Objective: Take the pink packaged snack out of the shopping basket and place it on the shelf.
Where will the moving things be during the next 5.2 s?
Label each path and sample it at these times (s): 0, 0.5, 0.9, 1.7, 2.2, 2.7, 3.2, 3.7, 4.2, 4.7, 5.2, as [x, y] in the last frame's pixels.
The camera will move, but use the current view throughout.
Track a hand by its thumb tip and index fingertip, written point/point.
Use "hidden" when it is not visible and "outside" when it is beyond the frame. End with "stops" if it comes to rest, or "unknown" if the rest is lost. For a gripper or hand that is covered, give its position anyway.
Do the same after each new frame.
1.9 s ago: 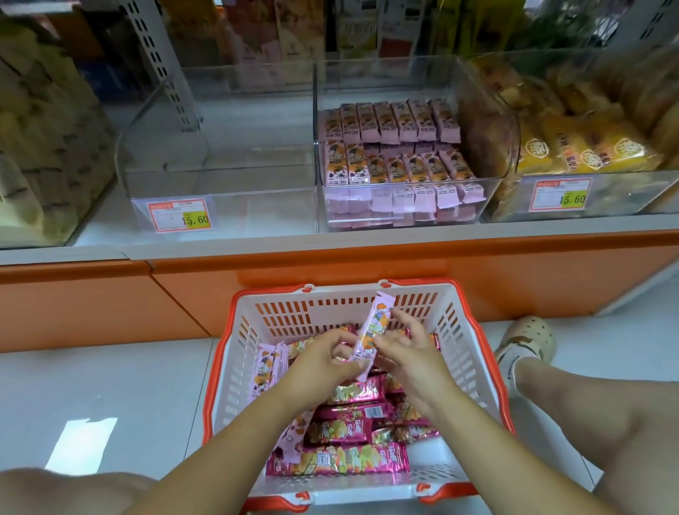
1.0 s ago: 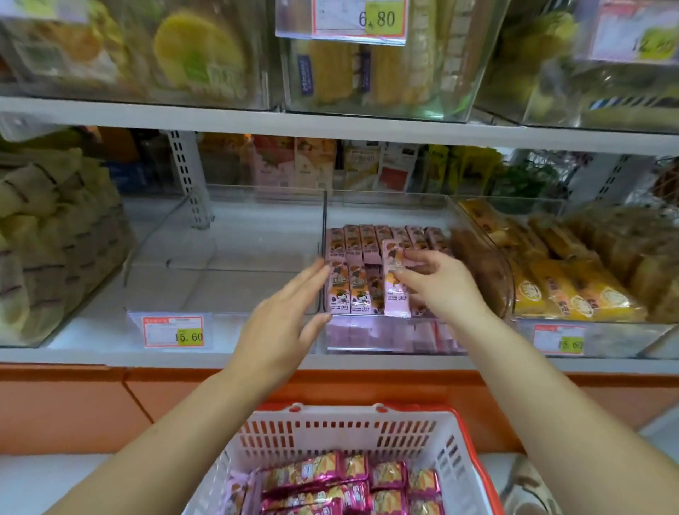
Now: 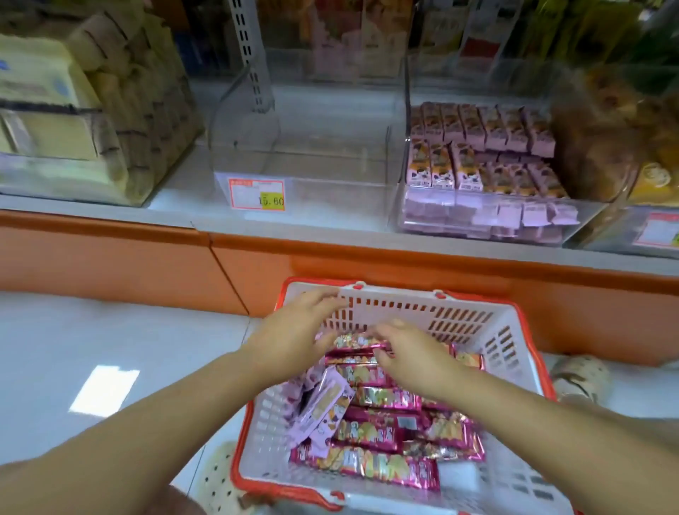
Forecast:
light pink snack bar: [321, 405] [320, 408] [350, 399] [433, 366] [517, 238] [494, 170] [488, 174] stops
light pink snack bar: hidden hidden hidden hidden hidden hidden hidden [332, 423] [336, 423] [378, 393] [404, 388]
left hand: [329, 340]/[344, 309] [308, 440]/[313, 397] [340, 415]/[343, 382] [433, 401]/[425, 360] [447, 234]/[434, 188] [425, 169]/[429, 102] [389, 192]/[399, 143] [316, 426]/[323, 410] [312, 446]/[321, 414] [378, 426]/[374, 389] [409, 417]/[411, 387]
right hand: [373, 355]/[362, 338] [342, 408]/[322, 383] [363, 384]/[367, 389] [446, 357]/[444, 350] [519, 237]/[539, 205] [499, 168]/[501, 156] [533, 118]/[544, 88] [363, 418]/[351, 406] [356, 441]/[340, 419] [383, 363]/[383, 375] [406, 393]/[406, 368]

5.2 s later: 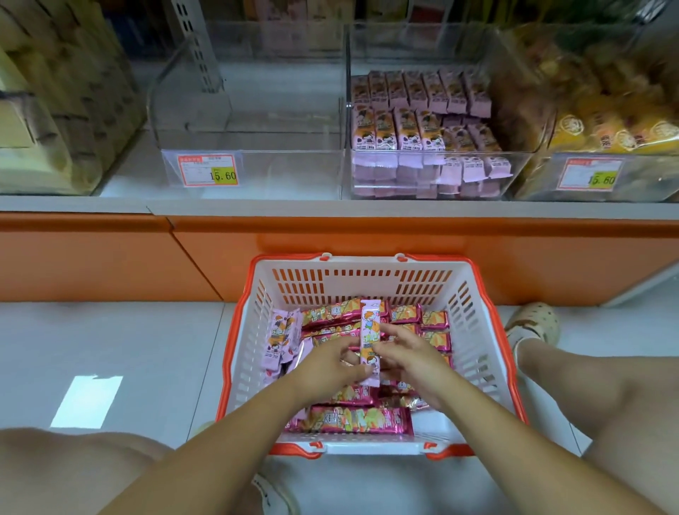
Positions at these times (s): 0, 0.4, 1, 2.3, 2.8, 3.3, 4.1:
light pink snack bar: [370, 341] [415, 217] [455, 132] stops
light pink snack bar: hidden hidden hidden [292, 366] [297, 384] [343, 337] [363, 316]
left hand: [375, 365]/[377, 340] [378, 242]/[378, 210] [361, 148]/[355, 79] [267, 389]/[281, 346] [281, 369]/[289, 326] [331, 356]/[326, 323] [355, 310]/[347, 282]
right hand: [372, 344]/[371, 324] [421, 226]/[436, 188] [457, 124]/[461, 120] [311, 359]/[295, 333] [310, 388]/[315, 369] [357, 340]/[358, 319] [381, 341]/[385, 318]

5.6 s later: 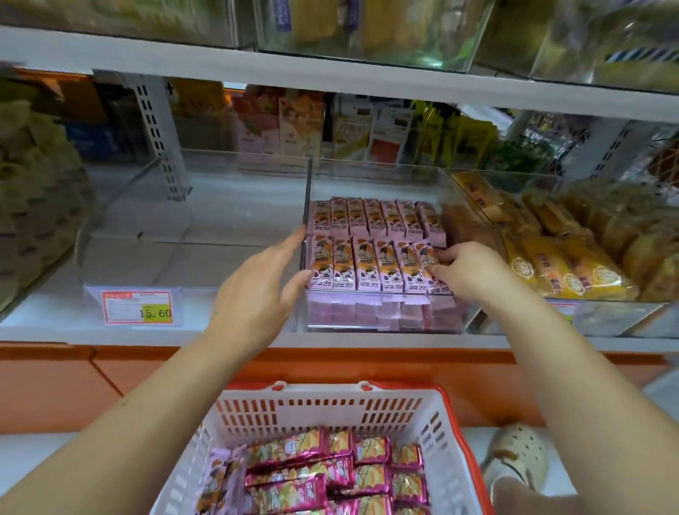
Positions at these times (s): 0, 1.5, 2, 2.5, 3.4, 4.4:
light pink snack bar: hidden outside outside [339, 513] [464, 242] [458, 268]
left hand: [310, 267]/[303, 215] outside outside/[314, 509] outside/[335, 499] [320, 274]/[306, 214] [287, 266]/[281, 220]
right hand: [430, 266]/[439, 266] outside [335, 483]/[326, 491] [358, 468]/[343, 484] [459, 248]/[474, 214] [424, 258]/[425, 233]

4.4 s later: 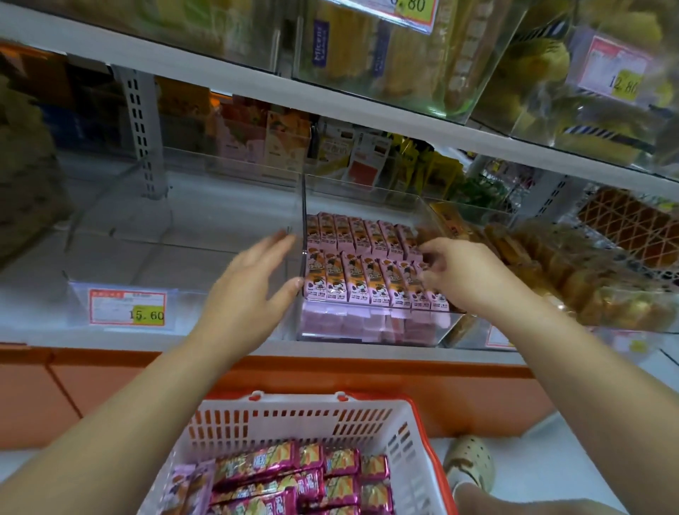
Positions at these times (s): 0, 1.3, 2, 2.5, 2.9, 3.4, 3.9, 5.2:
light pink snack bar: hidden [271, 494] [304, 472] [282, 468] [301, 422] [356, 214] [314, 223] [313, 222]
left hand: [291, 275]/[287, 231] outside/[281, 467] outside/[284, 488] [267, 465]/[264, 428] [286, 383]/[289, 358] [318, 279]/[309, 222] [319, 279]/[313, 220] [256, 509]/[266, 466]
right hand: [412, 277]/[412, 255] [281, 484]/[269, 498] [318, 469]/[311, 469] [314, 491]/[318, 472] [316, 470]/[313, 429] [352, 217]/[357, 209] [315, 217]/[316, 218] [295, 479]/[300, 469]

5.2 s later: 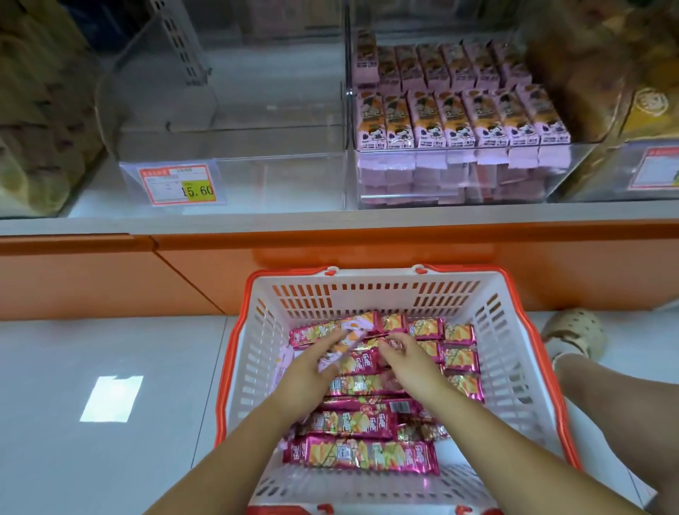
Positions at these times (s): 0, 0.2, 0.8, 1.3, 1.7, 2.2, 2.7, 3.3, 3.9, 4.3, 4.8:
light pink snack bar: [345, 341] [368, 352] [389, 343] [388, 314] [436, 145] [396, 44] [390, 61] stops
light pink snack bar: hidden hidden hidden hidden hidden hidden hidden hidden [302, 403] [339, 399] [374, 375]
left hand: [343, 360]/[349, 329] [367, 379]/[361, 333] [376, 380]/[374, 343] [396, 358]/[391, 303] [347, 131]/[338, 80] [360, 78]/[358, 20] [349, 75]/[339, 23] [309, 391]/[304, 358] [300, 377]/[309, 359] [340, 377]/[329, 368] [355, 344]/[358, 358]
right hand: [377, 340]/[382, 332] [376, 335]/[378, 324] [404, 329]/[402, 322] [391, 337]/[400, 287] [443, 165]/[446, 116] [404, 24]/[400, 31] [444, 8]/outside [403, 346]/[401, 327] [404, 362]/[397, 344] [379, 378]/[375, 361] [376, 371]/[371, 359]

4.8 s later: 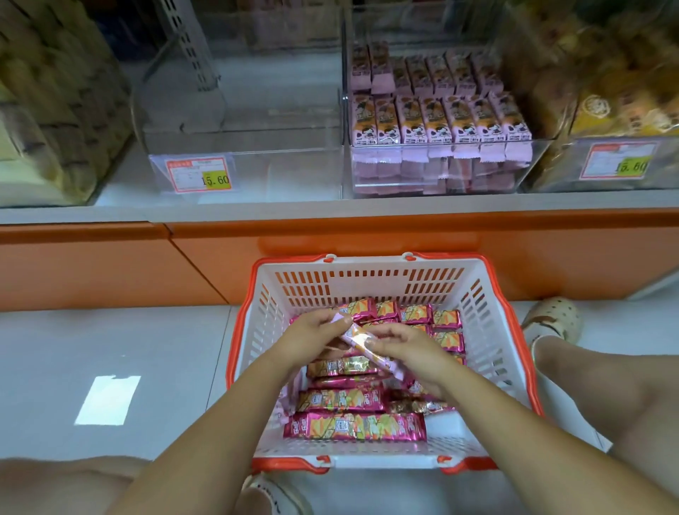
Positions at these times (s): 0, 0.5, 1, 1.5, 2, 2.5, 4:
light pink snack bar: [368, 346] [391, 331] [392, 321] [439, 48] [428, 54] [404, 69] [404, 69]
left hand: [351, 319]/[353, 332] [376, 340]/[369, 333] [382, 346]/[387, 325] [344, 117]/[335, 72] [358, 110]/[343, 47] [360, 114]/[346, 53] [297, 391]/[296, 347]
right hand: [370, 341]/[365, 333] [404, 318]/[403, 313] [398, 317]/[403, 298] [433, 80]/[460, 19] [424, 39]/[434, 36] [412, 36]/[414, 49] [379, 358]/[375, 351]

